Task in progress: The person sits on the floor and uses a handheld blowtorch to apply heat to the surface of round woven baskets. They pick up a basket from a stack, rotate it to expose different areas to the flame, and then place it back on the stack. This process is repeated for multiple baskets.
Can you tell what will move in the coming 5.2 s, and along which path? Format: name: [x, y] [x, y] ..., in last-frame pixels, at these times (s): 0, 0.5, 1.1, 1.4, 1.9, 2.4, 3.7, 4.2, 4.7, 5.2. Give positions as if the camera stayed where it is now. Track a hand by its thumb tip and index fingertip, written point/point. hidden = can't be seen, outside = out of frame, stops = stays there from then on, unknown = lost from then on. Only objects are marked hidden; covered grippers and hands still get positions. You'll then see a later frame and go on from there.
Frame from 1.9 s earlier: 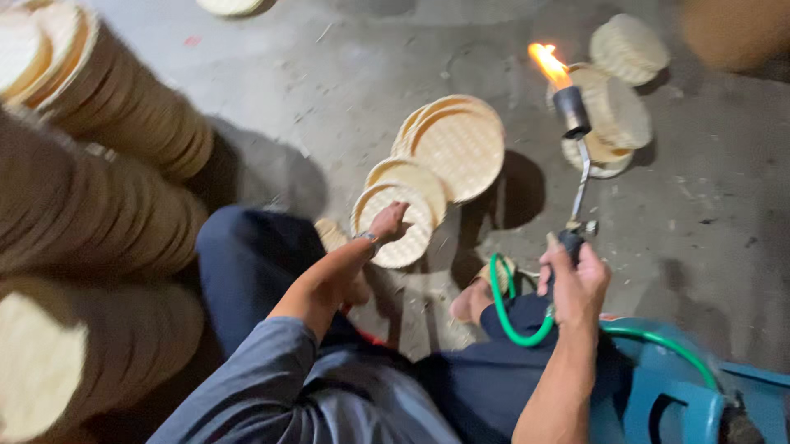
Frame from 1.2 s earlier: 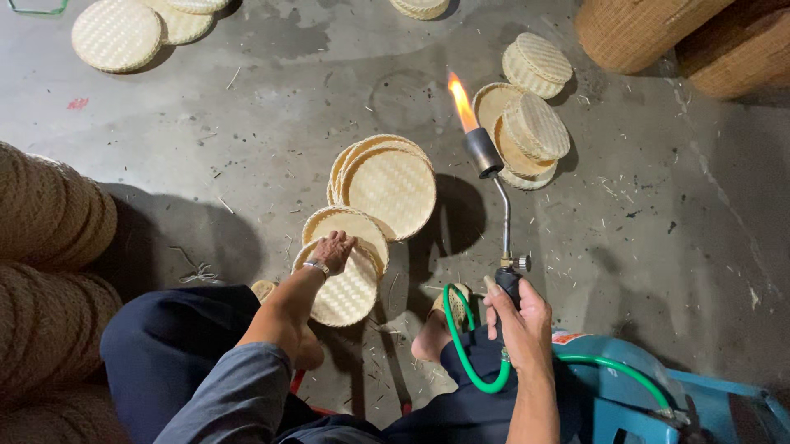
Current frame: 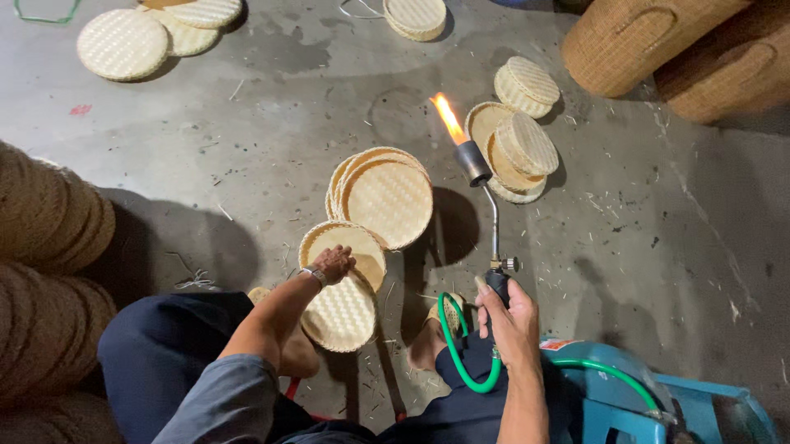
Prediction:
gas blowtorch with green hose: [495, 218] [499, 199] [379, 169] [391, 153] [395, 139] [408, 143] [417, 155] [402, 187] [402, 133] [469, 138]
shallow round woven basket: [337, 307] [334, 248] [348, 147] [340, 147] [327, 137] [297, 134] [289, 97] [281, 86] [312, 110] [351, 131]
left hand: [347, 273]/[351, 266] [314, 235]/[321, 230] [306, 164]/[311, 168] [301, 164]/[304, 167] [285, 158]/[285, 152] [249, 139]/[240, 132] [239, 127]/[247, 123] [240, 125]/[249, 127] [277, 156]/[286, 161] [328, 193]/[330, 190]
right hand: [481, 286]/[480, 292] [484, 253]/[485, 265] [395, 224]/[404, 234] [399, 205]/[410, 218] [413, 195]/[419, 206] [432, 196]/[439, 209] [435, 206]/[442, 217] [422, 227]/[430, 241] [413, 188]/[418, 199] [427, 188]/[438, 194]

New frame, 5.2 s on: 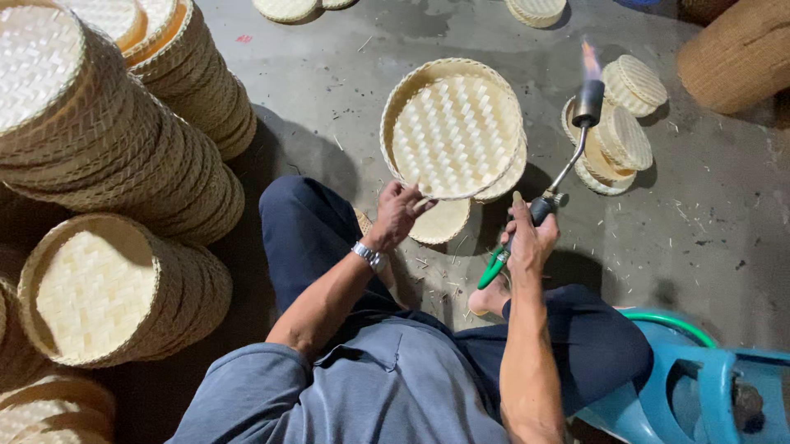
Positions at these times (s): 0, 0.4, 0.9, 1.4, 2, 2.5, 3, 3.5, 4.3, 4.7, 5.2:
gas blowtorch with green hose: [575, 157] [592, 155] [571, 166] [583, 170] [484, 181] [472, 192] [484, 199] [469, 190] [495, 188] [507, 181] [507, 179]
shallow round woven basket: [452, 128] [483, 173] [475, 230] [459, 211] [441, 153] [437, 139] [409, 100] [417, 100] [400, 93] [405, 104] [406, 116]
left hand: [414, 184]/[416, 181] [424, 212]/[423, 205] [430, 178]/[439, 164] [411, 185]/[418, 181] [400, 166]/[402, 151] [392, 159]/[391, 144] [368, 137]/[364, 121] [373, 139]/[369, 127] [352, 118]/[350, 108] [352, 112]/[356, 99] [356, 109]/[362, 97]
right hand: [518, 199]/[526, 207] [531, 206]/[543, 203] [538, 236]/[545, 228] [560, 217]/[553, 230] [490, 231]/[504, 238] [481, 241]/[492, 256] [489, 248]/[500, 255] [478, 239]/[492, 246] [500, 238]/[509, 253] [506, 234]/[512, 245] [507, 231]/[511, 245]

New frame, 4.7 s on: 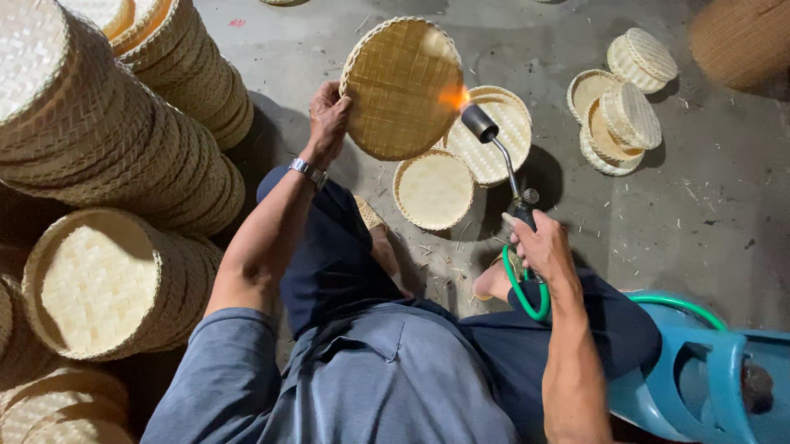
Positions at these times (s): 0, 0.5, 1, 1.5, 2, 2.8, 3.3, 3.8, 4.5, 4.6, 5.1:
gas blowtorch with green hose: [509, 164] [508, 162] [493, 147] [513, 180] [480, 190] [480, 174] [487, 166] [479, 181] [490, 188] [477, 198] [484, 189]
shallow round woven basket: [401, 89] [403, 101] [400, 118] [395, 110] [381, 102] [386, 146] [389, 129] [386, 112] [378, 93] [376, 92] [375, 85]
left hand: [347, 99]/[351, 85] [351, 96]/[357, 82] [362, 99]/[359, 82] [366, 81]/[383, 66] [384, 87]/[406, 70] [366, 121]/[373, 124] [343, 108]/[356, 107] [323, 109]/[337, 97] [309, 105]/[324, 92] [309, 102]/[324, 91] [305, 94]/[320, 81]
right hand: [508, 219]/[515, 230] [509, 216]/[514, 230] [499, 207]/[504, 225] [521, 241]/[519, 248] [493, 246]/[499, 262] [482, 219]/[486, 236] [494, 225]/[498, 241] [490, 237]/[493, 253] [504, 247]/[507, 262] [494, 254]/[500, 271] [497, 245]/[504, 265]

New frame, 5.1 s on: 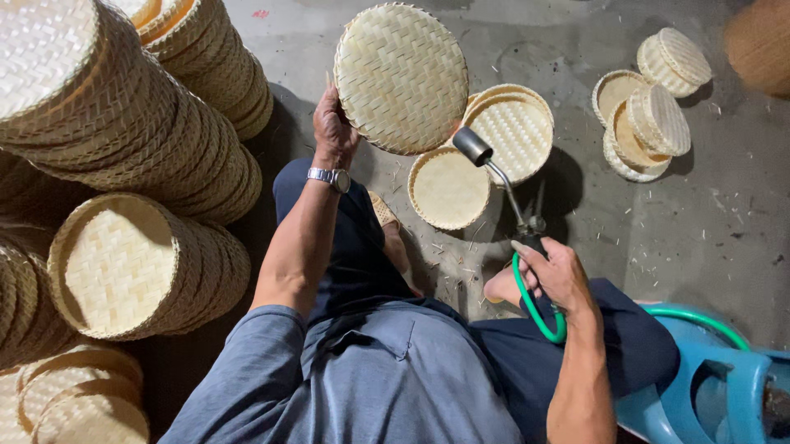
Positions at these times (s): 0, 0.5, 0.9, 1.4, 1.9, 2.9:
gas blowtorch with green hose: [509, 189] [545, 145] [517, 141] [505, 181] [518, 184] [520, 184]
shallow round woven basket: [401, 79] [423, 106] [432, 121] [397, 94] [402, 88] [426, 110]
left hand: [331, 85]/[346, 73] [356, 86]/[374, 85] [390, 100]/[404, 94] [363, 78]/[375, 69] [349, 77]/[361, 64] [391, 87]/[404, 81]
right hand: [520, 246]/[526, 267] [551, 206]/[552, 224] [529, 204]/[533, 218] [535, 236]/[533, 246] [536, 236]/[542, 253] [546, 231]/[556, 251]

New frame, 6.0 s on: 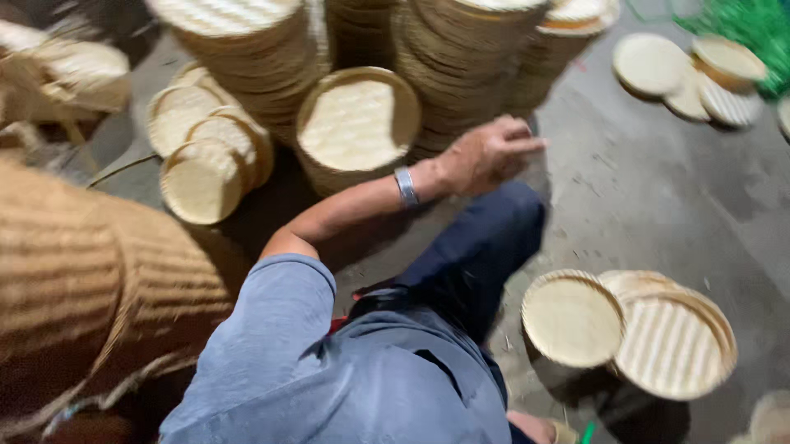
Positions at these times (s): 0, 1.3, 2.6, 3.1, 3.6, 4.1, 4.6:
gas blowtorch with green hose: hidden outside outside outside outside [723, 430] [654, 360]
deeper round woven basket: [573, 318] [489, 322] [440, 369] [455, 375] [523, 345] [640, 225] [695, 190]
left hand: [527, 167]/[543, 145] [502, 303]/[527, 285] [436, 335]/[444, 318] [445, 349]/[449, 338] [507, 316]/[504, 311] [591, 230]/[582, 222] [628, 210]/[616, 201]
right hand: [705, 418]/[695, 423] outside outside outside outside [658, 435]/[642, 443] [624, 394]/[615, 406]

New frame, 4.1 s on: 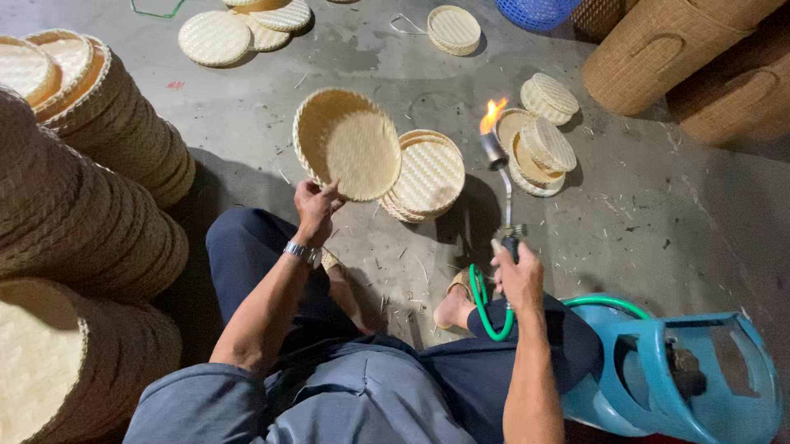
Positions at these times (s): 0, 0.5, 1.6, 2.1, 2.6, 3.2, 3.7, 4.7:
gas blowtorch with green hose: [509, 200] [444, 213] [467, 170] [458, 147] [457, 178] [451, 196] [427, 150] [505, 155]
deeper round woven basket: [347, 144] [334, 95] [363, 117] [386, 134] [384, 120] [365, 101] [388, 141] [427, 221]
left hand: [333, 181]/[324, 182] [326, 147]/[315, 150] [330, 159]/[326, 149] [349, 165]/[349, 158] [350, 156]/[347, 148] [333, 145]/[328, 137] [349, 173]/[347, 166] [375, 179]/[366, 147]
right hand: [496, 245]/[498, 258] [457, 252]/[464, 263] [470, 220]/[476, 230] [458, 198]/[466, 207] [464, 223]/[474, 236] [466, 244]/[471, 255] [444, 205]/[451, 214] [482, 227]/[493, 221]

